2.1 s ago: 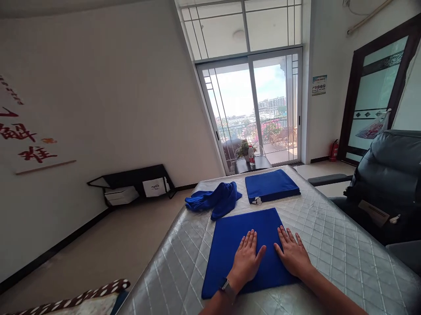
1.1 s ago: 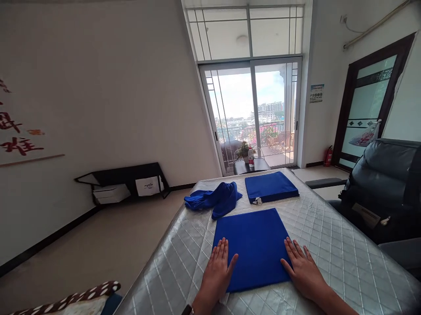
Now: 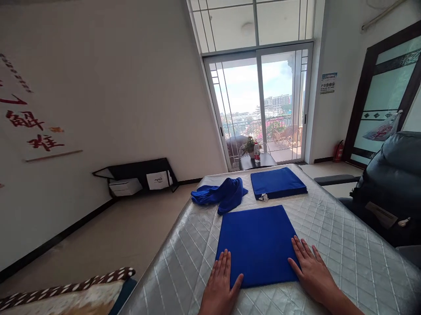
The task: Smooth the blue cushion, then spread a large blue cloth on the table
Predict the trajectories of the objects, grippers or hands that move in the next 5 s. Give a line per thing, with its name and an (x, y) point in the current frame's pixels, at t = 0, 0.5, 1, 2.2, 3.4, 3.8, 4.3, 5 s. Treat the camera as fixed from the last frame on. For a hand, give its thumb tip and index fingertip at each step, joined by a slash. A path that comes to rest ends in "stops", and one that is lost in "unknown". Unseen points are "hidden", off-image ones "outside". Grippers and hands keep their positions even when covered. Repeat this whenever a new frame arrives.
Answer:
left hand: (242, 274)/(230, 253) (241, 275)/(230, 253) (238, 272)/(227, 251) (235, 240)/(225, 229) (248, 240)/(241, 226) (287, 227)/(281, 216) (243, 227)/(235, 219) (238, 227)/(228, 220)
right hand: (289, 260)/(292, 241) (284, 248)/(287, 230) (281, 237)/(285, 222) (282, 236)/(285, 222) (278, 224)/(282, 213) (282, 226)/(281, 215) (279, 224)/(283, 213) (276, 221)/(279, 210)

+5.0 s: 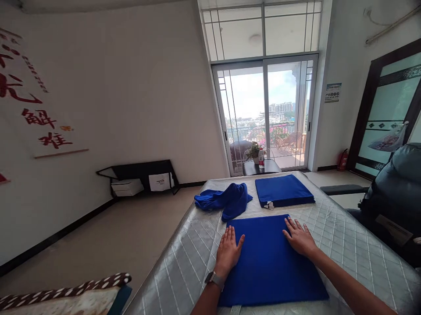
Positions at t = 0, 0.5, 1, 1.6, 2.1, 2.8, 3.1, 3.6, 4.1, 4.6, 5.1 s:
left hand: (244, 237)/(233, 228) (244, 237)/(233, 228) (284, 234)/(278, 222) (270, 227)/(265, 218) (244, 227)/(235, 220) (244, 227)/(235, 220) (244, 227)/(235, 220) (244, 227)/(235, 220) (268, 229)/(263, 220) (280, 227)/(274, 218) (244, 229)/(235, 221)

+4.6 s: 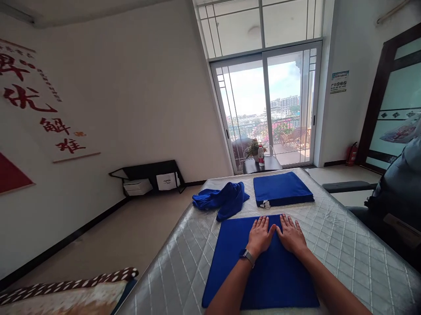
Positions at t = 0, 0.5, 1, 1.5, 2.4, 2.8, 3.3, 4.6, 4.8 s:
left hand: (273, 228)/(269, 218) (236, 229)/(228, 221) (236, 229)/(227, 221) (235, 229)/(228, 221) (261, 239)/(255, 226) (233, 241)/(225, 230) (232, 241)/(225, 230) (274, 249)/(267, 234) (250, 254)/(242, 238)

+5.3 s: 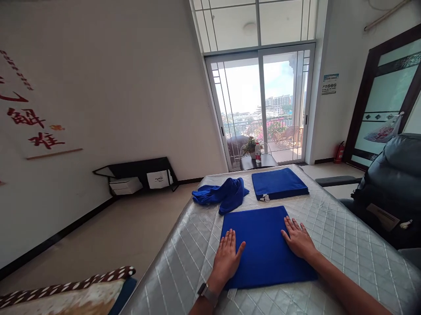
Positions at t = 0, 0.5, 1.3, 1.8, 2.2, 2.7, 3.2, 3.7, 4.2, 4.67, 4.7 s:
left hand: (245, 245)/(234, 232) (244, 246)/(234, 233) (297, 258)/(290, 237) (242, 266)/(231, 247) (239, 269)/(229, 249) (266, 280)/(259, 253) (281, 293)/(274, 261) (233, 281)/(225, 259) (233, 283)/(224, 260) (274, 265)/(269, 243) (279, 262)/(274, 240)
right hand: (283, 232)/(285, 219) (285, 241)/(287, 226) (289, 244)/(286, 230) (287, 241)/(288, 226) (290, 249)/(289, 233) (294, 262)/(294, 244) (295, 263)/(293, 245) (294, 263)/(293, 244) (289, 246)/(289, 230) (287, 242)/(288, 227) (287, 242)/(287, 228)

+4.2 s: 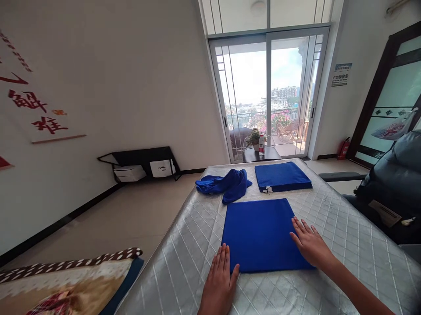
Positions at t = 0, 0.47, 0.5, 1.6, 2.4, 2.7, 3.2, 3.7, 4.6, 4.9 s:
left hand: (237, 267)/(229, 246) (277, 253)/(273, 233) (282, 250)/(278, 231) (240, 232)/(230, 221) (263, 229)/(254, 217) (294, 220)/(286, 208) (246, 219)/(238, 210) unknown
right hand: (292, 236)/(292, 221) (290, 232)/(290, 219) (290, 233)/(290, 219) (288, 230)/(289, 217) (284, 216)/(286, 206) (287, 219)/(286, 208) (284, 217)/(286, 206) (283, 214)/(285, 204) (281, 209)/(284, 199) (282, 208)/(285, 199)

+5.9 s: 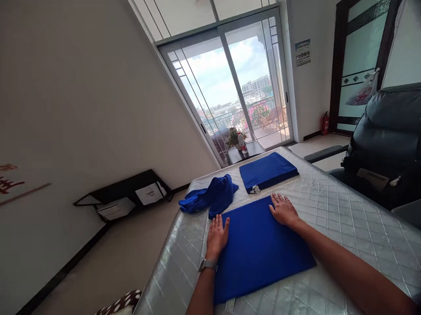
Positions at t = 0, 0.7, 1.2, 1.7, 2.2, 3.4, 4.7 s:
left hand: (228, 223)/(221, 216) (228, 222)/(220, 216) (228, 221)/(219, 216) (250, 216)/(242, 209) (261, 217)/(253, 209) (229, 229)/(219, 223) (239, 236)/(232, 225)
right hand: (270, 207)/(272, 196) (269, 207)/(271, 196) (270, 213)/(272, 201) (271, 213)/(273, 201) (272, 213)/(273, 200) (274, 220)/(275, 207) (276, 221)/(276, 207)

